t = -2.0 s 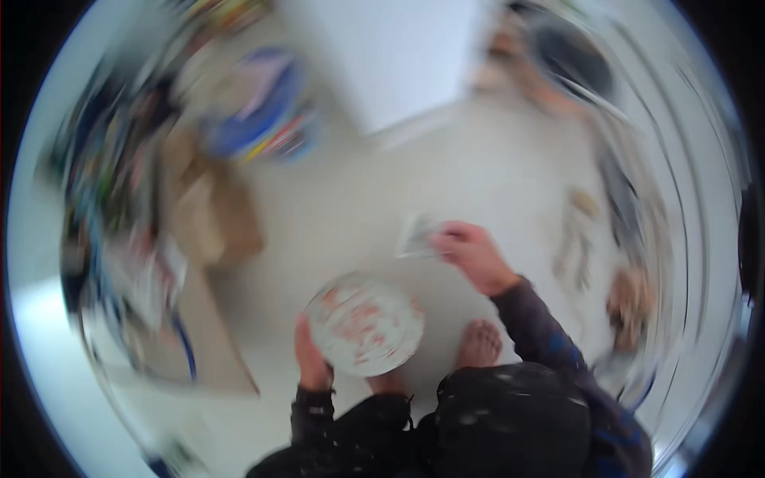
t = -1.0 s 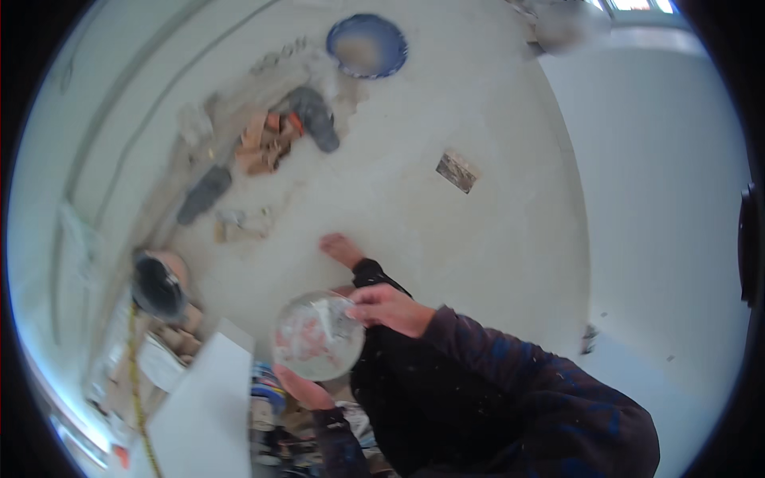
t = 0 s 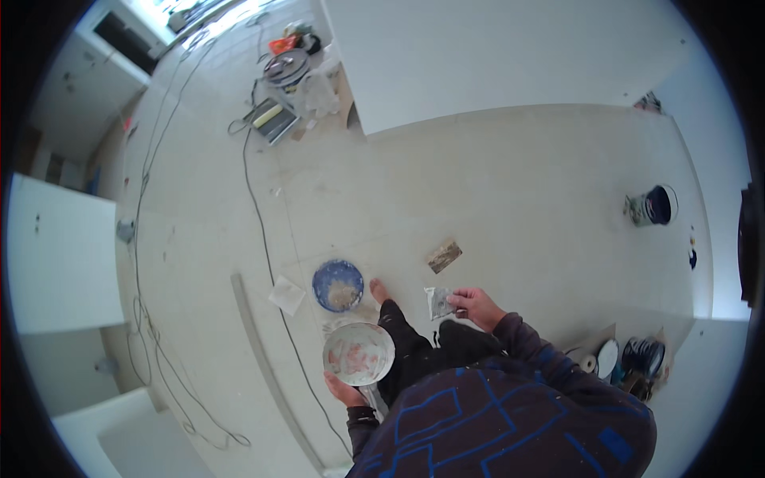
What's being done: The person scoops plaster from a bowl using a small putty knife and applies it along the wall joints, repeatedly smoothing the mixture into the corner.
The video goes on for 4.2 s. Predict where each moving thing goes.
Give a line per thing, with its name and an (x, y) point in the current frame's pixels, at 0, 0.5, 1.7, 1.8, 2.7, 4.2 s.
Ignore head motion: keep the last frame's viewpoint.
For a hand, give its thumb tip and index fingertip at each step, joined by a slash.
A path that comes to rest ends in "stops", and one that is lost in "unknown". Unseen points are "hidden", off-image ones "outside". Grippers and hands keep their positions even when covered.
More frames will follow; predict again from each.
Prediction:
round plaster-coated bowl: (359, 354) (321, 195) (449, 76) (457, 74) (501, 58) (465, 118)
small flat putty knife: (440, 302) (409, 196) (435, 51) (448, 52) (494, 64) (508, 102)
left hand: (322, 372)/(332, 358) (279, 188)/(295, 187) (432, 47)/(440, 59) (447, 47)/(453, 60) (483, 31)/(489, 48) (455, 101)/(449, 108)
right hand: (450, 297)/(447, 301) (423, 196)/(417, 194) (433, 59)/(437, 51) (444, 58)/(448, 52) (496, 63)/(499, 68) (507, 107)/(508, 102)

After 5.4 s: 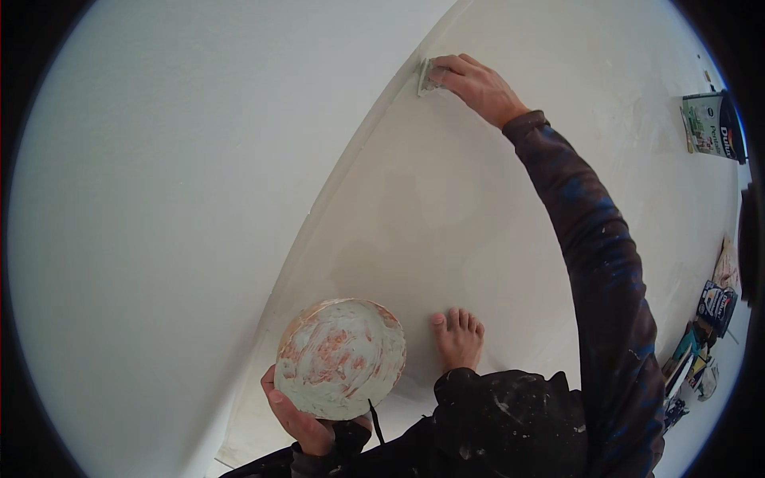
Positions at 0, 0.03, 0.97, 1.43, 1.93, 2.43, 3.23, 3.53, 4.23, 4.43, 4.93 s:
small flat putty knife: (429, 76) (428, 75) (444, 88) (434, 82) (439, 71) (430, 83) (417, 77) (413, 88) (412, 100) (413, 82) (404, 88)
right hand: (451, 83)/(437, 72) (449, 82)/(436, 72) (455, 96)/(456, 78) (436, 88)/(444, 86) (422, 88)/(435, 76) (423, 88)/(425, 92) (423, 76)/(430, 84) (421, 94)/(421, 98) (414, 99)/(419, 103) (420, 78)/(426, 88) (407, 89)/(410, 94)

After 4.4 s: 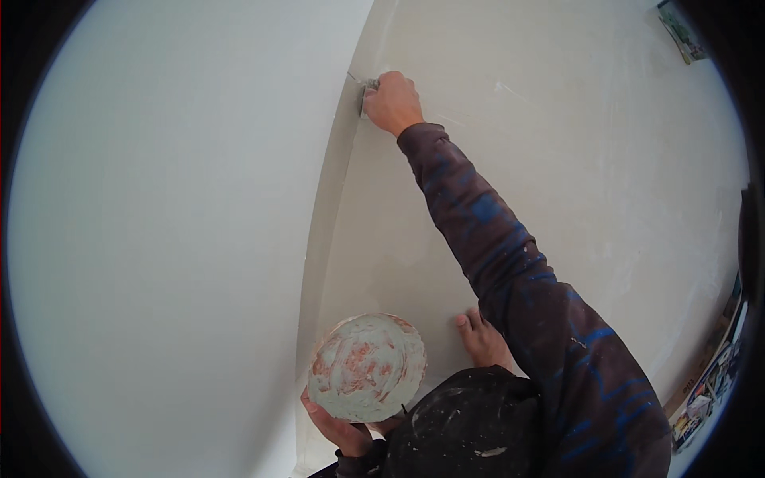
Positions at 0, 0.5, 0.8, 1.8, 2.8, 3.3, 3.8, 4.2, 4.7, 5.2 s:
small flat putty knife: (368, 96) (362, 104) (351, 117) (342, 99) (332, 88) (323, 117) (339, 99) (337, 112) (347, 103) (341, 91)
right hand: (373, 91)/(383, 97) (364, 104)/(370, 107) (352, 125)/(357, 122) (342, 118)/(342, 95) (334, 112)/(338, 85) (331, 131)/(326, 106) (343, 119)/(341, 93) (349, 124)/(344, 104) (358, 117)/(351, 100) (351, 108)/(346, 89)

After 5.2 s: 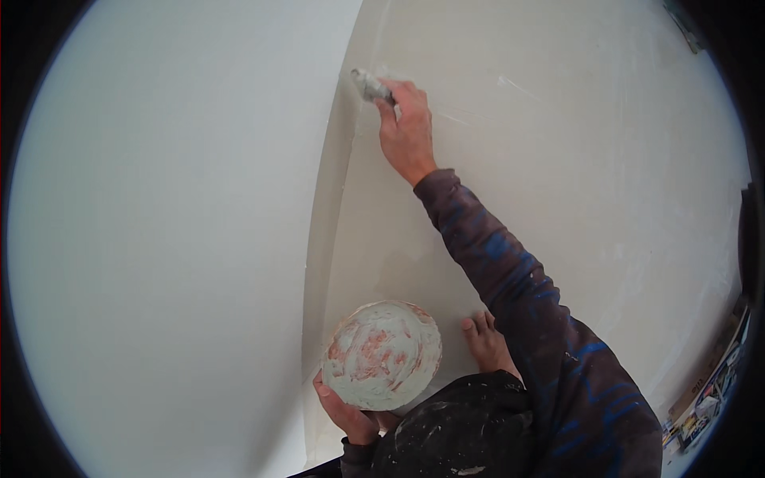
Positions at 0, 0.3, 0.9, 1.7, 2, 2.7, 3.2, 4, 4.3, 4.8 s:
small flat putty knife: (371, 86) (353, 101) (359, 84) (364, 126) (381, 85) (409, 67) (384, 162) (425, 68) (372, 223) (368, 234)
right hand: (380, 103)/(375, 84) (369, 114)/(363, 94) (367, 103)/(363, 81) (375, 129)/(374, 109) (384, 94)/(389, 76) (429, 71)/(414, 64) (403, 168)/(387, 161) (441, 85)/(429, 76) (398, 201)/(385, 197) (391, 240)/(375, 227)

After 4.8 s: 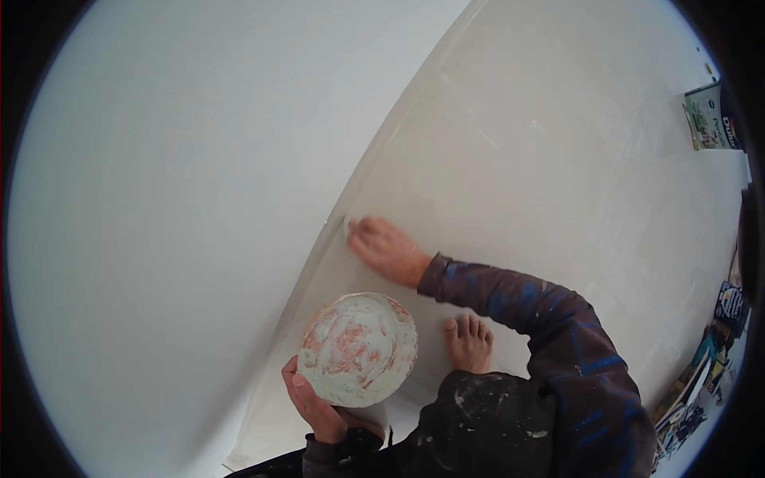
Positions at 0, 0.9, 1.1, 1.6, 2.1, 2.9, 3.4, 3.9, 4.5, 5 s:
round plaster-coated bowl: (357, 349) (359, 352) (353, 349) (357, 335) (350, 333) (356, 350) (353, 336) (362, 327) (359, 349) (360, 346)
small flat putty knife: (350, 229) (384, 221) (426, 234) (400, 358) (405, 414) (418, 351) (369, 379) (363, 414) (404, 370) (388, 388)
left hand: (294, 378)/(305, 356) (288, 378)/(304, 354) (288, 369)/(303, 346) (289, 349)/(308, 323) (276, 350)/(303, 325) (298, 360)/(307, 331) (291, 349)/(313, 329) (291, 333)/(324, 316) (289, 359)/(310, 332) (292, 352)/(307, 329)
right hand: (372, 238)/(358, 223) (387, 233)/(383, 215) (442, 234)/(432, 218) (413, 370)/(405, 350) (439, 412)/(416, 418) (428, 351)/(424, 336) (392, 384)/(373, 376) (397, 410)/(368, 415) (409, 375)/(403, 355) (393, 387)/(383, 375)

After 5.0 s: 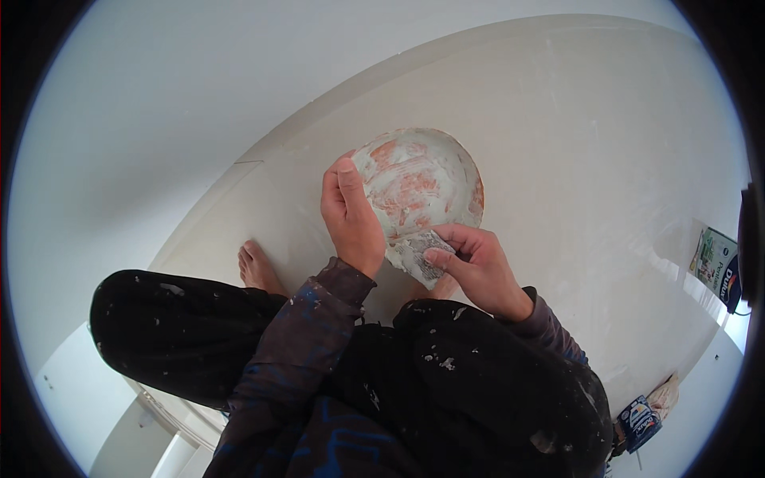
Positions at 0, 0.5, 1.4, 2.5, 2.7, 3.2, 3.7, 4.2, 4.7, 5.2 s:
round plaster-coated bowl: (416, 194) (376, 202) (292, 226) (287, 196) (285, 195) (295, 189) (308, 185) (310, 197) (316, 195) (324, 189)
small flat putty knife: (421, 256) (532, 71) (521, 62) (551, 61) (534, 44) (405, 78) (450, 151) (471, 57) (522, 62) (422, 86)
left hand: (339, 166)/(358, 156) (291, 189)/(315, 179) (196, 177)/(231, 180) (252, 150)/(277, 151) (250, 158)/(274, 159) (259, 149)/(293, 151) (255, 146)/(298, 145) (257, 158)/(292, 159) (264, 155)/(299, 156) (270, 149)/(306, 151)
right hand: (431, 255)/(419, 240) (529, 78)/(533, 65) (527, 83)/(528, 67) (559, 58)/(563, 53) (541, 52)/(542, 43) (418, 98)/(411, 81) (458, 149)/(466, 138) (467, 74)/(469, 57) (521, 74)/(522, 61) (442, 96)/(435, 79)

